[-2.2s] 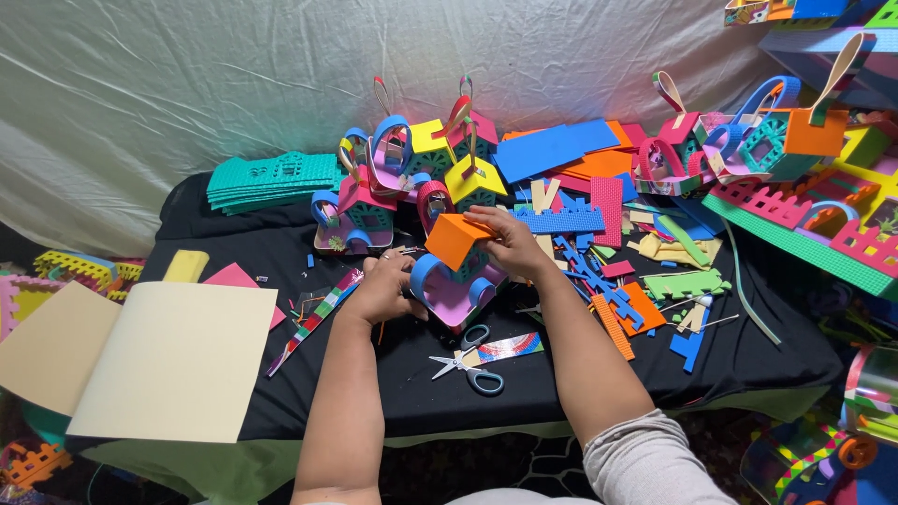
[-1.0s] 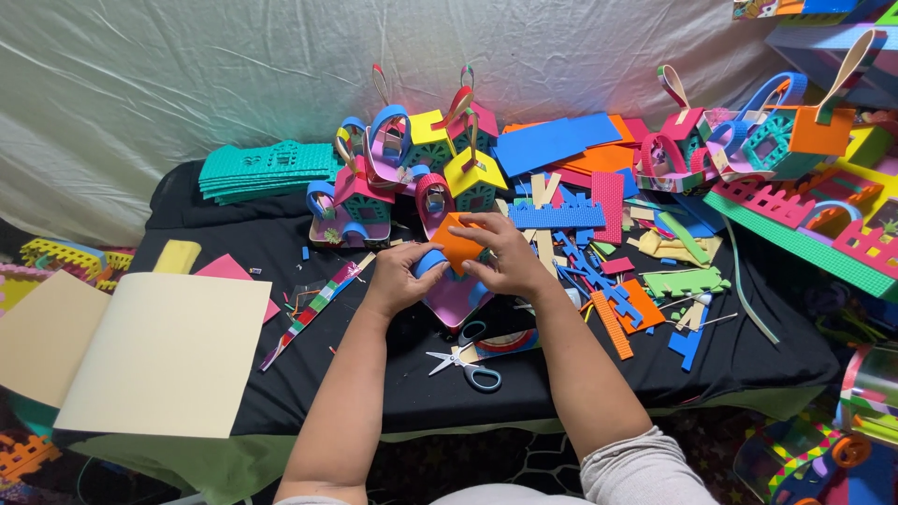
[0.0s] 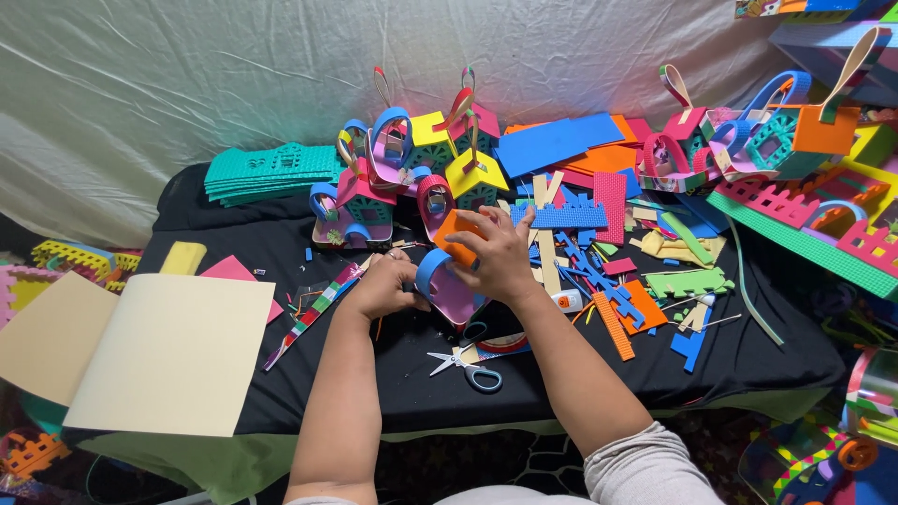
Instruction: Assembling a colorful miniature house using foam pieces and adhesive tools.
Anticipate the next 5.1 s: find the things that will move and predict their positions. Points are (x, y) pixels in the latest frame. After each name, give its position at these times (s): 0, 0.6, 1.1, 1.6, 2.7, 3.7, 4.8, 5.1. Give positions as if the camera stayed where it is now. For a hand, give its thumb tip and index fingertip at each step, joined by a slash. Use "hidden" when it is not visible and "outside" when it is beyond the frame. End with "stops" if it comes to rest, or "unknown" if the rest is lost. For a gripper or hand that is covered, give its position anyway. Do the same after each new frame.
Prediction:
long blue foam strip: (429, 264) (429, 267) (428, 266) (419, 233) (427, 265) (419, 268) (416, 237) (422, 239)
left hand: (433, 308)/(432, 295) (436, 313)/(429, 301) (427, 311)/(425, 302) (424, 290)/(424, 281) (425, 309)/(431, 298) (405, 269)/(412, 266) (400, 244)/(405, 232) (414, 247)/(416, 235)
right hand: (448, 264)/(442, 240) (479, 257)/(461, 230) (503, 234)/(495, 206) (514, 211)/(508, 189) (485, 273)/(466, 212) (490, 269)/(475, 223) (468, 269)/(465, 204) (469, 272)/(466, 207)

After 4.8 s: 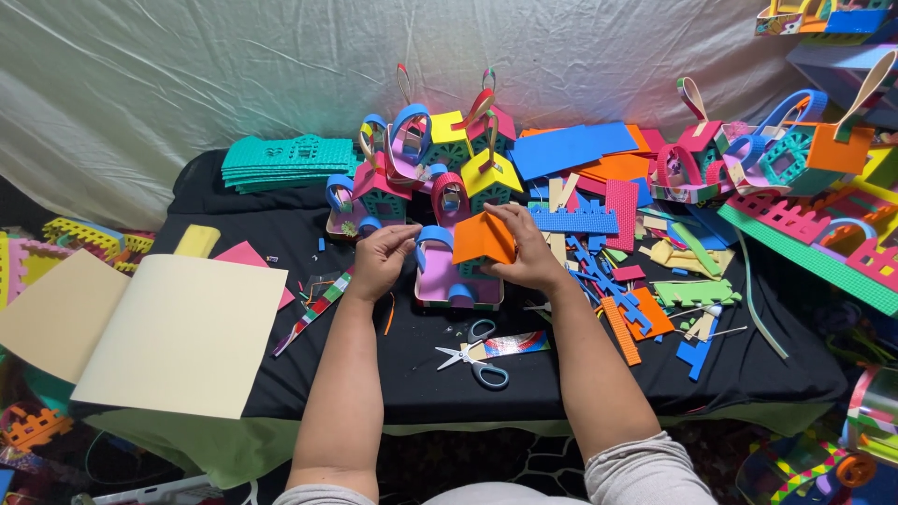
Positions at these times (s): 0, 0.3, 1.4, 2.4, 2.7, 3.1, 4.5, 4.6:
foam house with orange roof and pink base: (467, 262) (468, 263) (481, 265) (488, 269) (472, 291) (461, 282) (467, 291) (468, 290)
scissors with gray-blue handles: (473, 356) (473, 356) (473, 356) (473, 356) (473, 356) (473, 356) (523, 280) (518, 279)
long blue foam strip: (432, 234) (439, 237) (447, 243) (417, 274) (418, 295) (425, 289) (432, 274) (435, 272)
left hand: (416, 240)/(422, 229) (430, 244)/(433, 233) (447, 257)/(444, 224) (394, 263)/(397, 266) (442, 287)/(437, 223) (446, 272)/(448, 232) (453, 292)/(459, 252) (456, 291)/(461, 252)
right hand: (482, 269)/(483, 205) (483, 272)/(484, 208) (504, 257)/(484, 219) (512, 235)/(499, 218) (486, 251)/(479, 238) (492, 247)/(498, 218) (533, 293)/(524, 273) (528, 290)/(516, 272)

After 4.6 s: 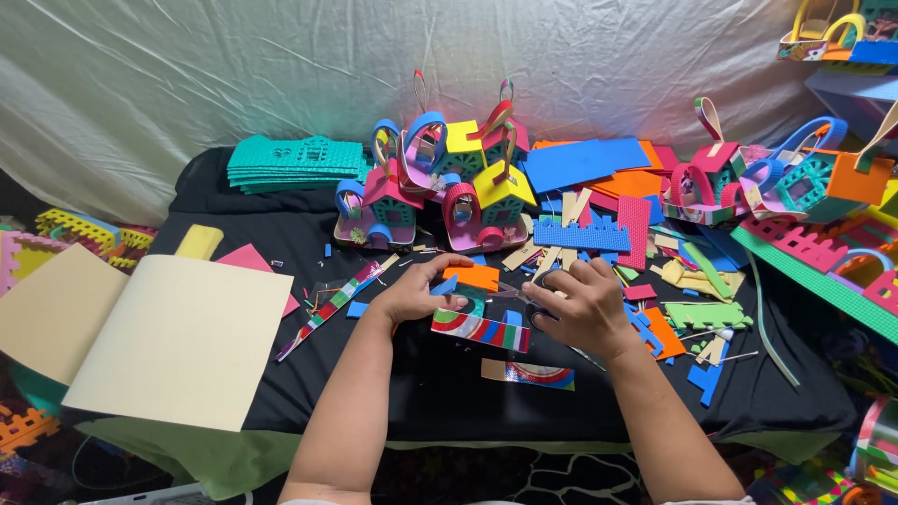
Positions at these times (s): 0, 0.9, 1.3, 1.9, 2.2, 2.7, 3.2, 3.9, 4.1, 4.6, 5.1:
scissors with gray-blue handles: (528, 297) (514, 294) (514, 293) (513, 293) (515, 293) (513, 293) stops
right hand: (536, 308)/(525, 289) (531, 282)/(533, 291) (532, 286)/(532, 293) (526, 294)/(532, 300) (526, 290)/(532, 298) (527, 286)/(531, 297) (529, 291)/(524, 300) (527, 290)/(521, 296) stops

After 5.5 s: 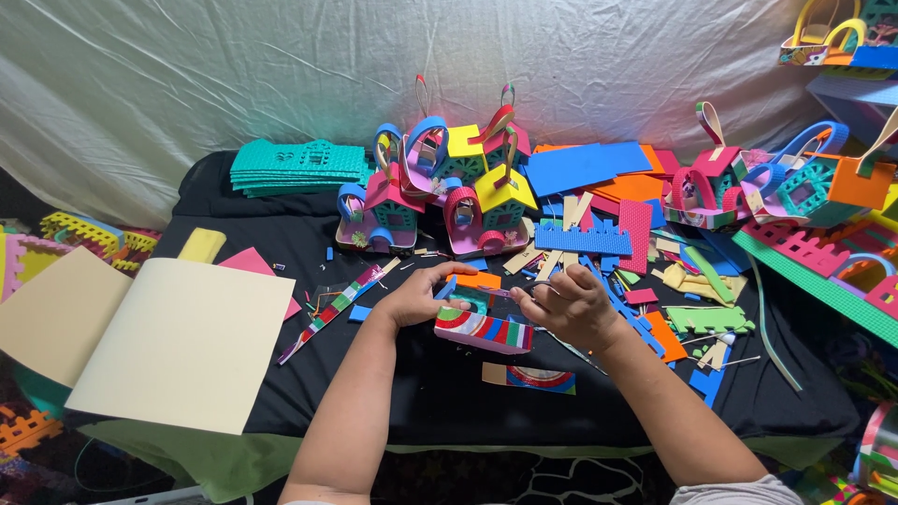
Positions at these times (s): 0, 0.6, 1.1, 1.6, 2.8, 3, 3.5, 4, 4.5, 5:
right hand: (531, 289)/(522, 300) (523, 297)/(522, 297) (534, 300)/(523, 299) (532, 298)/(518, 298) (527, 289)/(517, 299) (526, 286)/(515, 297) (531, 269)/(524, 299) (525, 281)/(515, 299) stops

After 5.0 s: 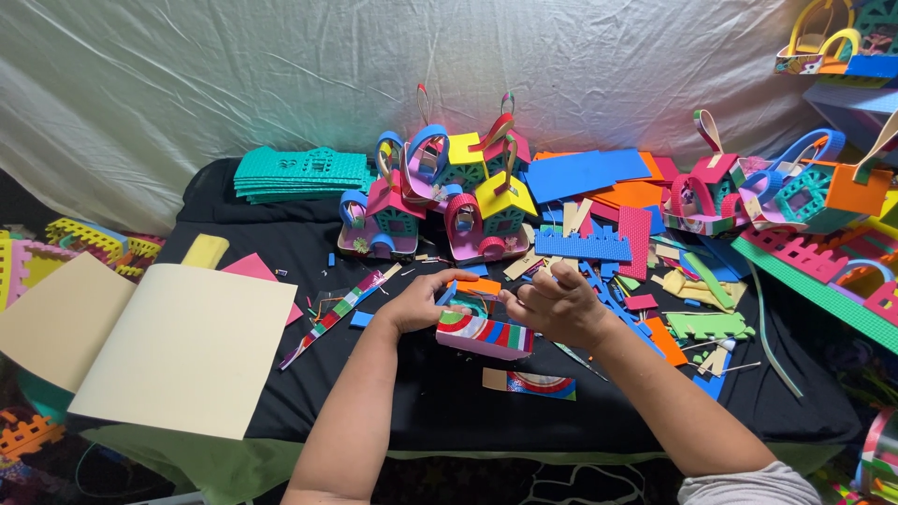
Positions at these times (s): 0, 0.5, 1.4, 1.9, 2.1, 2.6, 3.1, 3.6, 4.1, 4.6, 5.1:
right hand: (524, 284)/(519, 306) (520, 273)/(517, 299) (513, 277)/(521, 306) (513, 286)/(514, 306) (512, 290)/(504, 302) (517, 270)/(512, 299) (505, 285)/(501, 300) (507, 290)/(506, 301) (509, 290)/(501, 300) (504, 289)/(500, 300) (499, 281)/(501, 301)

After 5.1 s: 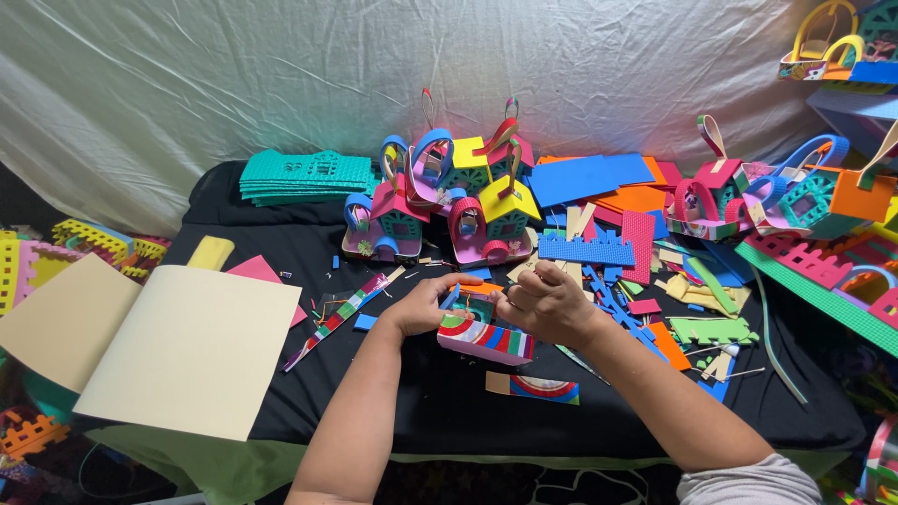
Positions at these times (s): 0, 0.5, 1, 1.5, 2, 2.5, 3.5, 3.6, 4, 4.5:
foam house with orange roof and pink base: (483, 321) (483, 322) (483, 323) (484, 324) (471, 303) (467, 318) (475, 319) (490, 284) (504, 270) (489, 294)
scissors with gray-blue handles: (497, 310) hidden hidden hidden (557, 285) (540, 326) (552, 342) stops
long blue foam strip: (450, 297) (449, 298) (450, 300) (450, 300) (433, 297) (398, 284) (430, 285) (407, 278) (388, 272) (394, 274)
left hand: (472, 321)/(481, 284) (474, 322)/(481, 284) (473, 322)/(482, 284) (474, 322)/(484, 284) (468, 304)/(455, 234) (467, 313)/(465, 243) (456, 290)/(460, 262) (439, 277)/(437, 247) (410, 252)/(417, 234) (452, 281)/(466, 257)
right hand: (502, 284)/(504, 304) (501, 283)/(507, 307) (497, 289)/(504, 308) (501, 293)/(498, 303) (565, 278)/(570, 261) (558, 329)/(550, 310) (488, 326)/(482, 259) (496, 293)/(511, 248) (497, 318)/(489, 326) (500, 302)/(508, 240)

